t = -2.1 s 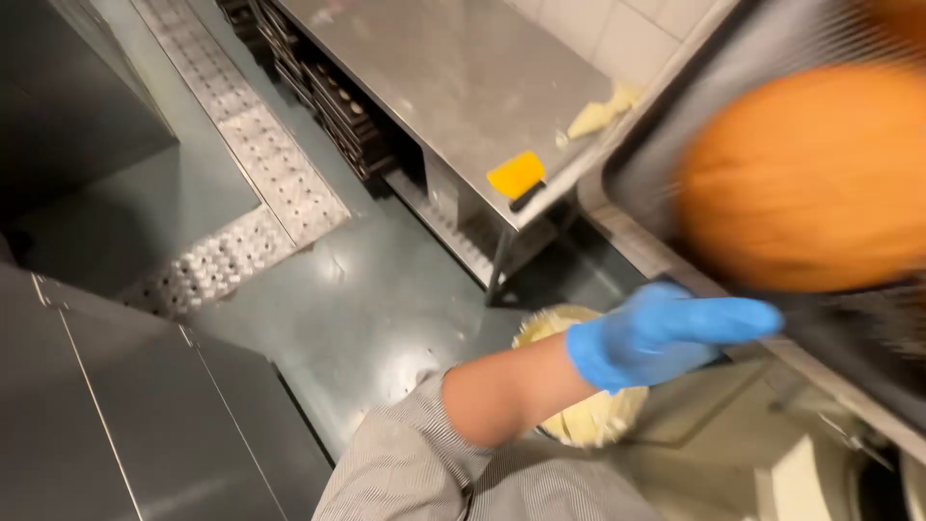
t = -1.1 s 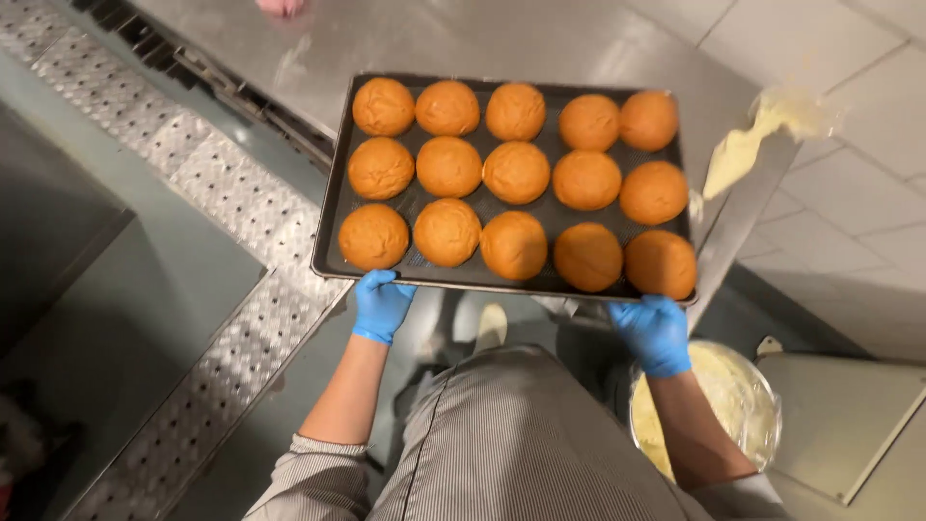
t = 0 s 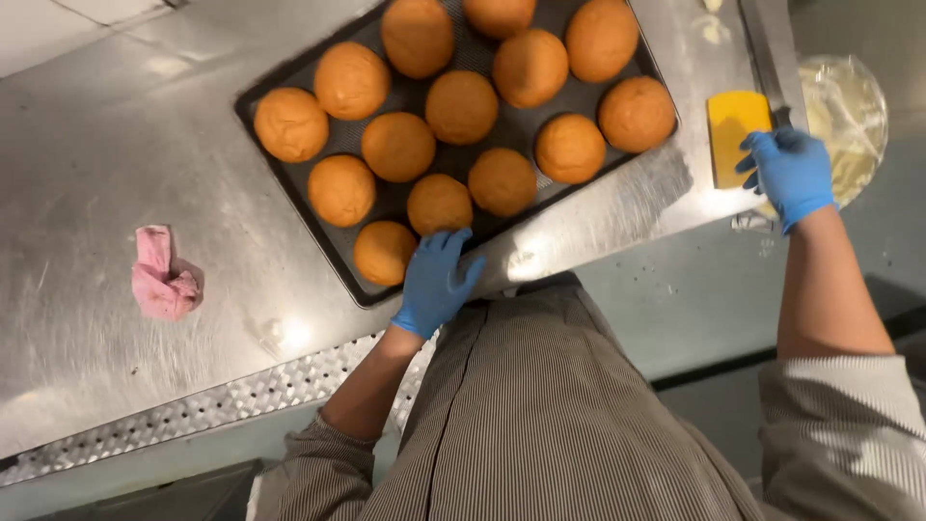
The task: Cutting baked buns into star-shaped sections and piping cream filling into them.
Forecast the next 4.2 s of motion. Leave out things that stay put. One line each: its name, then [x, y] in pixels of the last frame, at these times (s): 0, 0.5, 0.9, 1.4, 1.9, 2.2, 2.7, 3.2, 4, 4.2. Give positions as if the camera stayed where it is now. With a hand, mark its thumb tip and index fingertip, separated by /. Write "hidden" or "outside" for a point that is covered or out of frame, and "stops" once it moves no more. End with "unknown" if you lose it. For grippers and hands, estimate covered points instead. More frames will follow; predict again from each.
black perforated baking tray: [460, 123] [457, 111] [460, 116] [459, 115] [459, 115] [456, 113] [459, 117] [458, 111] [445, 124] [441, 122]
yellow plastic dough scraper: [738, 136] [738, 136] [738, 136] [738, 136] [738, 136] [726, 132] [502, 135] [477, 162] [424, 175] [420, 202]
long black-handled knife: [764, 65] [762, 12] [782, 52] [774, 48] [751, 21] stops
round golden bun: [440, 205] [440, 205] [440, 205] [440, 205] [440, 205] [440, 205] [440, 205] [440, 205] [440, 205] [446, 227]
left hand: [481, 259]/[466, 227] [572, 209]/[537, 146] [468, 274]/[416, 266] [447, 268]/[395, 251] [484, 249]/[442, 232] [522, 237]/[505, 220] [500, 248]/[486, 237] [492, 251]/[482, 238] [449, 276]/[446, 264] [451, 279]/[447, 269]
right hand: [750, 139]/[742, 152] [699, 119]/[731, 112] [710, 164]/[766, 133] [766, 133]/[772, 115] [725, 150]/[771, 118] [733, 144]/[760, 123] [518, 106]/[513, 93] [503, 152]/[500, 134] [444, 151]/[447, 139] [452, 176]/[452, 169]

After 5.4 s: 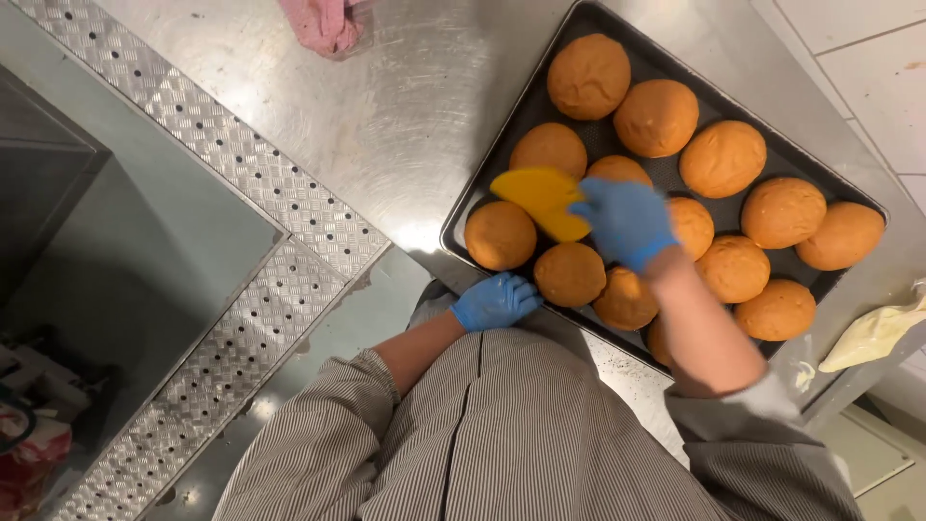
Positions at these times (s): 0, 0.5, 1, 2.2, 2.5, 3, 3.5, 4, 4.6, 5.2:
black perforated baking tray: [663, 210] [660, 215] [663, 217] [732, 242] stops
yellow plastic dough scraper: [543, 200] [593, 115] [545, 212] [700, 130] stops
long black-handled knife: [839, 401] [839, 401] [839, 401] [839, 401] [839, 401] [818, 406] [807, 452] [796, 436] [764, 435] [778, 453]
round golden bun: [499, 234] [499, 234] [499, 234] [664, 358] [756, 481] [711, 448] [789, 439] [801, 442] [814, 468] [796, 458]
round golden bun: [548, 153] [548, 153] [538, 177] [634, 126] stops
left hand: [526, 304]/[534, 297] [526, 303]/[536, 294] [529, 303]/[536, 294] [673, 415]/[748, 372] [792, 510]/[816, 455] [744, 460]/[798, 456] [842, 496]/[877, 446] [815, 493]/[847, 455] outside/[875, 478] [833, 490]/[874, 470]
right hand: [577, 206]/[592, 197] [620, 118]/[636, 105] [588, 165]/[585, 152] [701, 445]/[710, 418] outside/[806, 472] [769, 454]/[805, 457] outside outside outside outside

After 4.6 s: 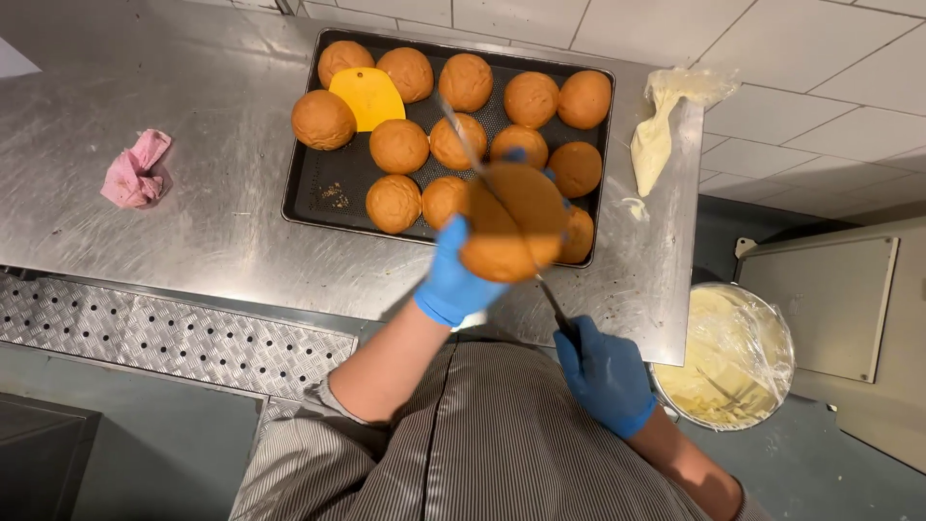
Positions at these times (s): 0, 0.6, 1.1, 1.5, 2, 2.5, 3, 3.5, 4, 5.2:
long black-handled knife: [518, 239] [513, 238] [526, 215] [531, 228] [519, 238] [587, 229] [556, 222] [564, 254] [632, 296] [660, 282]
piping bag of cream: [655, 133] [655, 133] [655, 133] [655, 133] [655, 133] [655, 133] [655, 133] [655, 133] [655, 133] [679, 131]
round golden bun: [512, 221] [503, 226] [516, 223] [533, 237] [510, 214] [481, 208] [537, 225] [531, 198] [479, 165] [491, 199]
left hand: [456, 223]/[515, 189] [435, 200]/[508, 184] [464, 210]/[524, 184] [476, 216]/[529, 195] [442, 205]/[513, 180] [421, 191]/[489, 150] [491, 202]/[541, 185] [485, 181]/[540, 151] [441, 145]/[484, 125] [456, 185]/[488, 161]
right hand: [560, 336]/[569, 331] [576, 335]/[583, 329] [569, 338]/[579, 333] [567, 344]/[576, 339] [563, 345]/[574, 341] [611, 359]/[610, 348] [586, 343]/[592, 336] [585, 356]/[595, 353] [609, 359]/[610, 351] [688, 109]/[688, 112]

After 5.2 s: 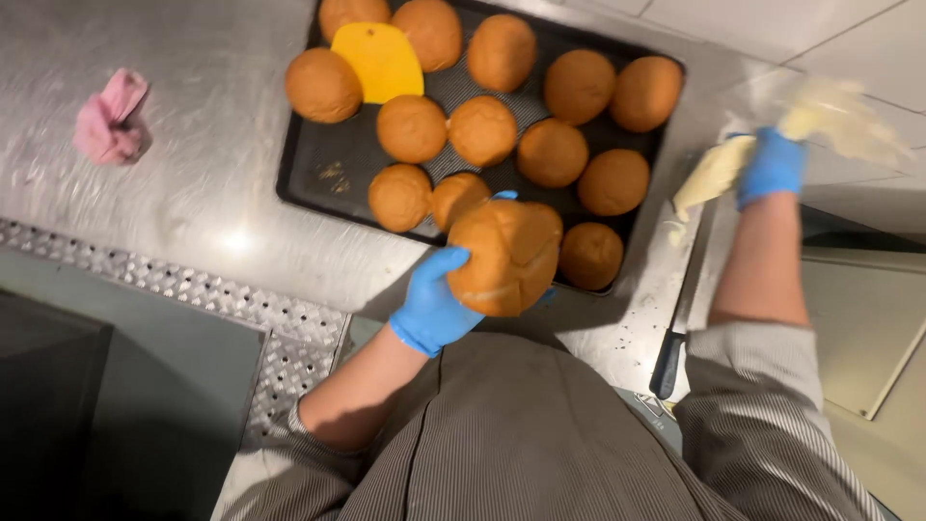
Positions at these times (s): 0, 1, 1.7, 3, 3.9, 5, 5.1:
piping bag of cream: [745, 156] [684, 388] outside outside outside outside outside
round golden bun: [503, 256] [559, 323] [587, 344] [610, 382] [605, 377] [610, 412] [614, 422]
left hand: [462, 258]/[506, 216] [561, 347]/[574, 270] [558, 377]/[602, 311] [567, 342]/[615, 338] [553, 412]/[607, 330] [567, 429]/[637, 330] [560, 401]/[633, 331]
right hand: [763, 128]/[762, 131] [599, 324]/[615, 266] outside/[854, 442] outside/[786, 511] outside/[807, 518] [864, 497]/[793, 493] [861, 496]/[790, 491]

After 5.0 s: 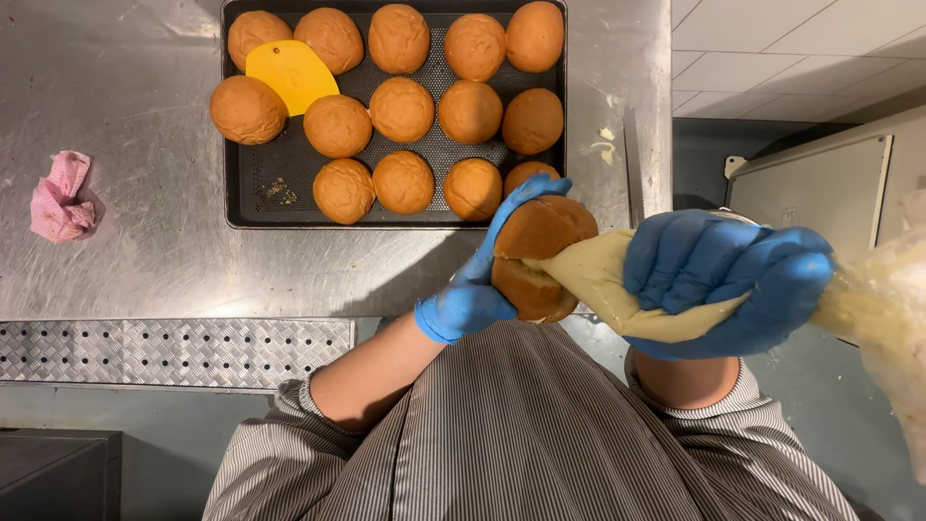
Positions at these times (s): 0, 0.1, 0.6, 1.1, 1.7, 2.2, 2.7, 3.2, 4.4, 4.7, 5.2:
piping bag of cream: [702, 285] [703, 284] [685, 240] [708, 255] [718, 290] [706, 278] [714, 279] [720, 275] [716, 290] [703, 282] [778, 191]
round golden bun: [546, 258] [552, 265] [531, 229] [553, 241] [553, 253] [560, 265] [545, 243] [551, 262] [536, 254] [533, 254] [503, 222]
left hand: [508, 280]/[550, 183] [491, 252]/[549, 187] [498, 232]/[533, 192] [504, 237]/[557, 220] [511, 292]/[549, 191] [505, 219]/[559, 198] [503, 252]/[546, 211] [517, 264]/[549, 197] [497, 269]/[532, 187] [492, 266]/[523, 192] [431, 195]/[511, 180]
right hand: [767, 233]/[719, 265] [765, 235]/[717, 265] [758, 205]/[676, 233] [751, 241]/[667, 226] [817, 288]/[716, 286] [793, 257]/[700, 268] [785, 266]/[689, 271] [782, 251]/[698, 286] [751, 266]/[671, 272] [724, 258]/[649, 268] [863, 141]/[784, 173]

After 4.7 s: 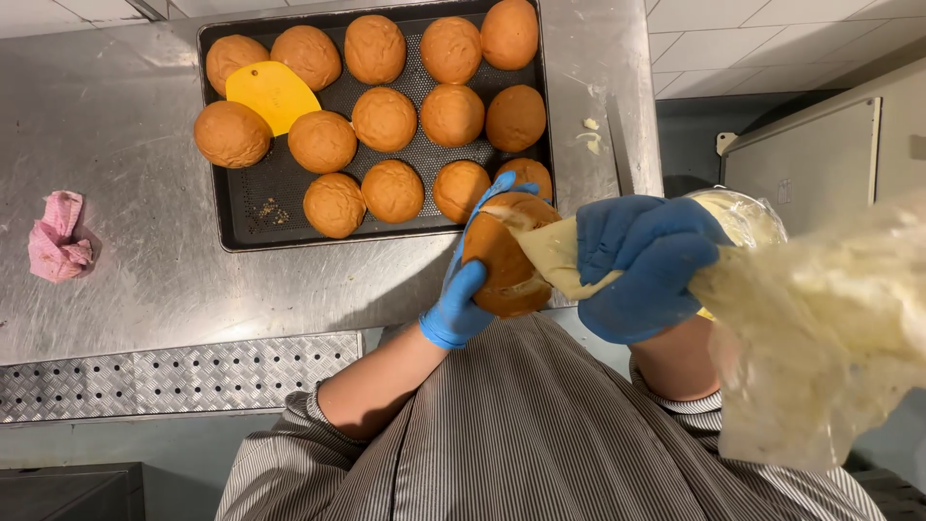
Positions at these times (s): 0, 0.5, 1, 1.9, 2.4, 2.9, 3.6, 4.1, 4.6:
yellow plastic dough scraper: [272, 95] [272, 95] [272, 95] [272, 95] [272, 95] [272, 95] [272, 95] [272, 95] [281, 114]
piping bag of cream: [680, 268] [676, 185] [613, 164] [658, 76] [588, 63] [485, 73] stops
round golden bun: [514, 253] [486, 224] [512, 219] [390, 250] [237, 306] [239, 216] [246, 202] stops
round golden bun: [231, 135] [231, 135] [231, 135] [231, 135] [231, 135] [231, 135] [229, 123] [352, 229] [464, 287]
left hand: [477, 268]/[504, 191] [414, 202]/[492, 179] [444, 199]/[516, 189] [327, 251]/[382, 215] [182, 332]/[225, 288] [194, 198]/[233, 191] [236, 149]/[214, 83] [312, 254]/[302, 167] [263, 103]/[246, 77]
right hand: [698, 242]/[630, 257] [834, 111]/[758, 150] [741, 108]/[690, 159] [696, 45]/[668, 65] [613, 52]/[618, 48] [641, 69]/[637, 71] [578, 289]/[575, 286] [360, 235]/[370, 196] [486, 278]/[481, 259]

